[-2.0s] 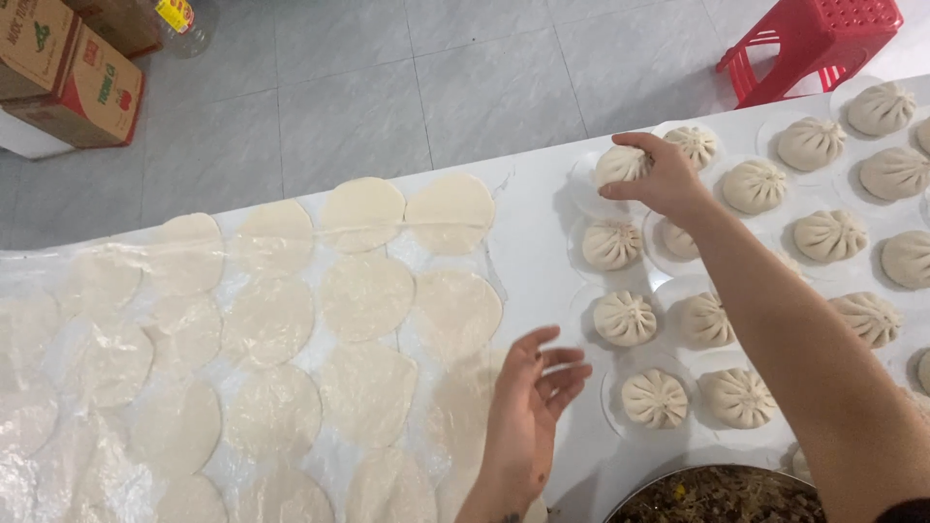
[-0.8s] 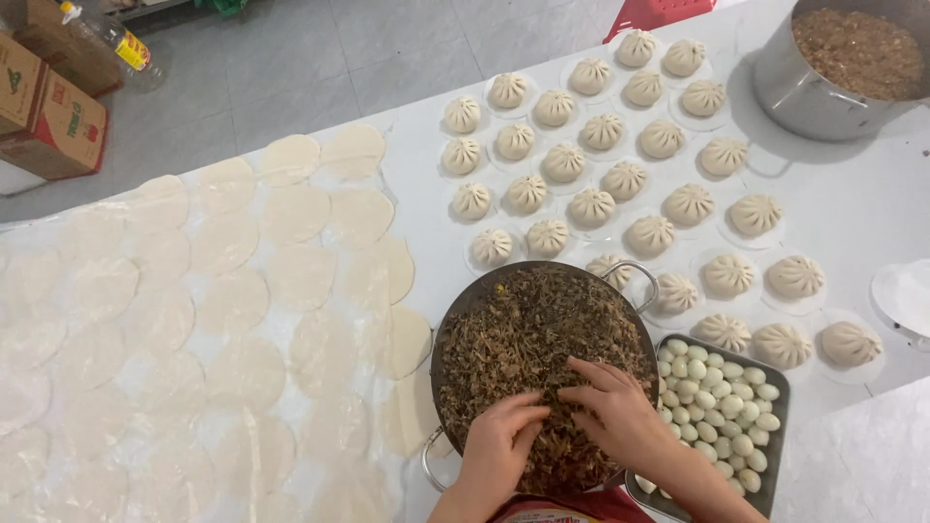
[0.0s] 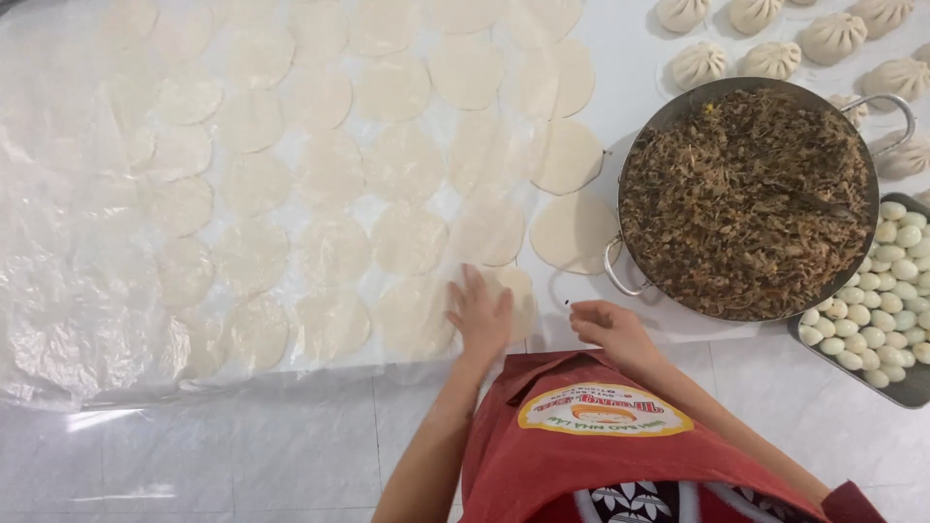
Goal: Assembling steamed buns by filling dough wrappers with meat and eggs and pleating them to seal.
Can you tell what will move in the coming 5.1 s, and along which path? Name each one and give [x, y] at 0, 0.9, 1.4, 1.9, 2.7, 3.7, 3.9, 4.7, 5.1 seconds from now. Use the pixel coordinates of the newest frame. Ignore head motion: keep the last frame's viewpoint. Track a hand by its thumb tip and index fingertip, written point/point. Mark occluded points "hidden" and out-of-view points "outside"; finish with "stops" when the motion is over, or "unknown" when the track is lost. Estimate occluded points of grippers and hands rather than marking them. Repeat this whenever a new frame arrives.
round dough wrapper / bun: [574, 232] [490, 271] [604, 263] [713, 240] [621, 247] [645, 182] [671, 171] [749, 173] [699, 195]
metal spoon: hidden hidden hidden hidden [838, 143] [868, 126] outside [924, 124] [844, 97]
clear plastic sheet: [254, 196] [186, 214] [286, 202] stops
left hand: [504, 292]/[471, 268] [396, 249]/[409, 232] [559, 243]/[578, 227] [651, 206]/[677, 185] [631, 214]/[655, 196] [656, 133]/[679, 121] [689, 117]/[713, 106] [721, 132]/[743, 122] [691, 144]/[714, 136]
right hand: [580, 321]/[580, 305] [510, 253]/[519, 240] [666, 243]/[660, 246] [739, 352]/[731, 350] [863, 129]/[858, 133] [906, 95]/[886, 109] outside outside [842, 96]/[839, 98]

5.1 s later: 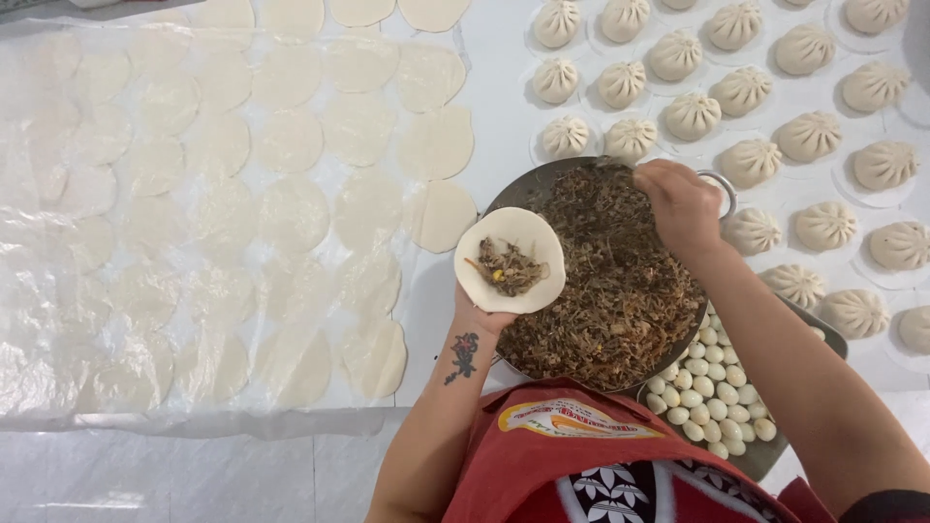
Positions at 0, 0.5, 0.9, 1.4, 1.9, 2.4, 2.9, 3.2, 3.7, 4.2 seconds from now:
round dough wrapper / bun: [509, 261] [463, 257] [525, 233] [537, 238] [485, 251] [537, 230] [562, 240] [557, 238] [536, 258] hidden
metal spoon: [639, 177] [642, 213] [671, 185] [631, 195] [644, 223] [692, 192] [630, 227] [616, 274] [642, 266] hidden
left hand: [485, 218]/[521, 207] [451, 215]/[491, 207] [500, 187]/[539, 182] [504, 201]/[543, 197] [470, 207]/[512, 205] [511, 186]/[551, 186] [524, 200]/[564, 201] [522, 201]/[563, 203] [536, 211]/[577, 225] unknown
right hand: [638, 176]/[637, 177] [665, 185]/[656, 196] [722, 159]/[702, 171] [692, 192]/[667, 202] [672, 203]/[659, 208] [751, 174]/[727, 184] [687, 248]/[667, 252] [688, 306]/[677, 301] [683, 261]/[667, 255] [732, 285]/[748, 277]

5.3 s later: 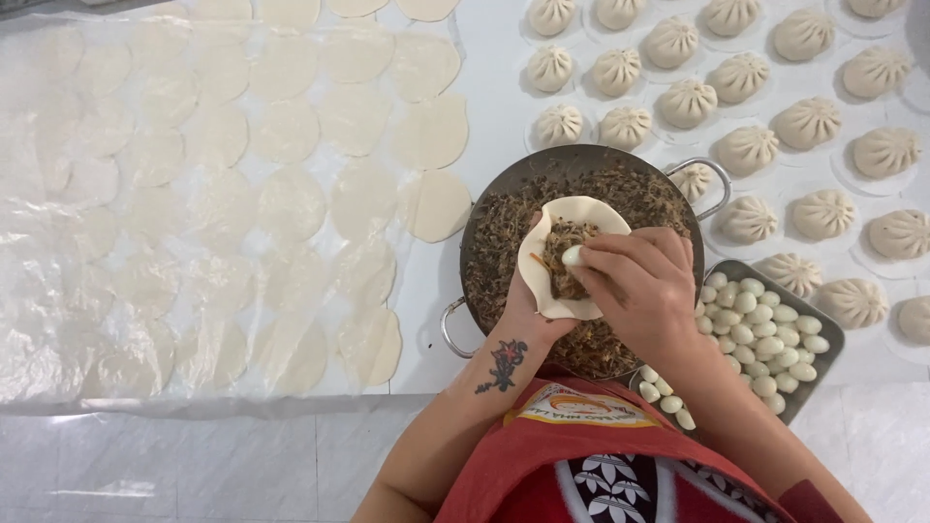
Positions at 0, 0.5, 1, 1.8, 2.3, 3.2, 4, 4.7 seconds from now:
round dough wrapper / bun: [570, 257] [587, 277] [588, 287] [590, 289] [580, 280] [578, 273] [568, 255] [549, 229]
peeled quail egg: [574, 256] [587, 278] [589, 291] [593, 289] [584, 280] [581, 265] [573, 250] hidden
left hand: [544, 208]/[589, 220] [547, 226]/[593, 241] [551, 232]/[601, 249] [560, 236]/[598, 246] [560, 241]/[555, 248] [565, 237]/[590, 225] [556, 218]/[583, 200] [561, 225]/[558, 183]
right hand: [585, 266]/[583, 254] [625, 247]/[632, 234] [617, 255]/[616, 231] [622, 260]/[622, 242] [612, 255]/[610, 247] [607, 246]/[606, 230] [596, 229]/[590, 230] [594, 228]/[589, 222]

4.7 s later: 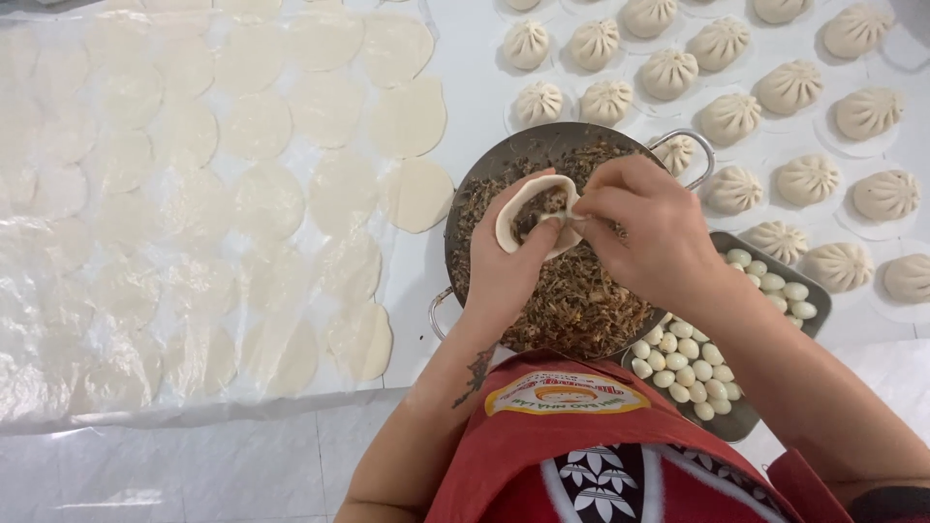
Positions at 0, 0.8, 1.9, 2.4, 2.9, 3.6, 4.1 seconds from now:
round dough wrapper / bun: [539, 218] [557, 227] [554, 216] [547, 199] [550, 200] [565, 238] [580, 274]
left hand: [551, 214]/[546, 170] [553, 224]/[571, 180] [541, 218]/[547, 174] [540, 200]/[531, 159] [542, 201]/[538, 155] [557, 201]/[579, 178] [544, 208]/[619, 222]
right hand: [585, 215]/[580, 209] [580, 222]/[581, 220] [570, 220]/[570, 219] [564, 202]/[566, 194] [569, 216]/[562, 211] [579, 242]/[575, 237] [602, 275]/[593, 260]

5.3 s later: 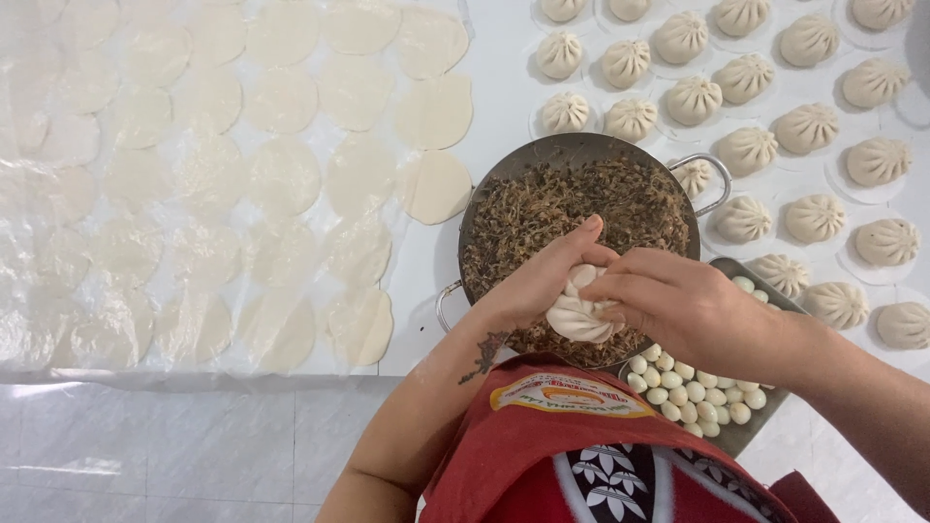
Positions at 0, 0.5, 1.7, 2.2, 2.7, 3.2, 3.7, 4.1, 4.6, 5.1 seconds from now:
round dough wrapper / bun: [584, 304] [593, 292] [589, 279] [565, 290] [547, 265] [525, 240] [497, 237] [463, 141] [429, 45] outside
round white paper liner: hidden hidden hidden hidden outside outside [668, 6] outside outside outside
left hand: [595, 215]/[628, 276] [595, 226]/[624, 265] [593, 199]/[630, 242] [589, 232]/[609, 272] [562, 223]/[586, 236] [528, 191]/[560, 202] [476, 191]/[509, 183] unknown
right hand: [608, 312]/[588, 293] [604, 301]/[608, 286] [587, 296]/[609, 279] [585, 288]/[597, 287] [883, 254]/[888, 247] outside [658, 61]/[649, 47] [482, 45]/[483, 51] outside outside

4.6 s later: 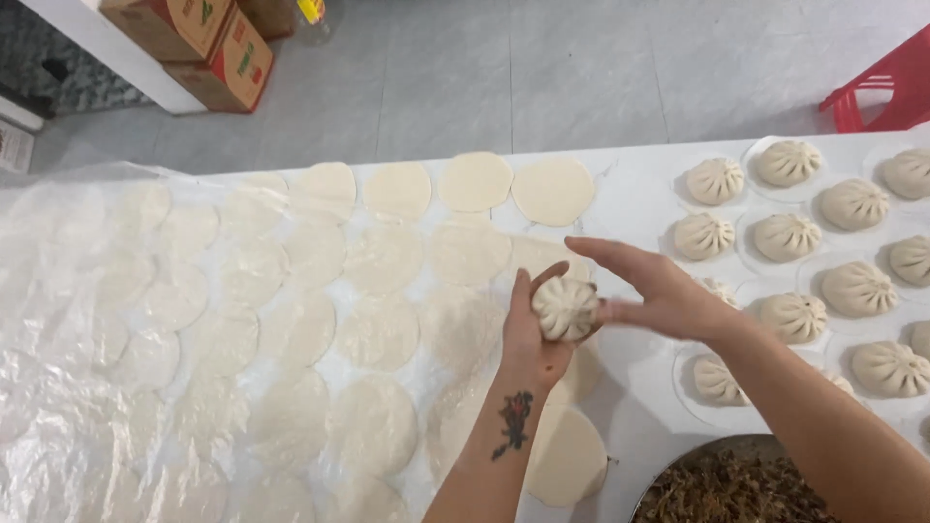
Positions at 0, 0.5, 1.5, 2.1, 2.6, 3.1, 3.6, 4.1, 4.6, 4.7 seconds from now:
round dough wrapper / bun: [565, 308] [633, 223] [634, 202] [634, 202] [634, 202] [634, 202] hidden hidden hidden hidden
round dough wrapper: [552, 190] [552, 190] [537, 198] [617, 488] outside outside outside outside [641, 521] [634, 522]
left hand: [523, 275]/[564, 269] [527, 293]/[552, 284] [473, 453]/[489, 452] outside/[574, 509] outside outside outside outside outside outside
right hand: [589, 310]/[570, 243] [609, 246]/[631, 199] [548, 185]/[554, 178] [816, 488]/[826, 474] outside outside outside outside outside outside

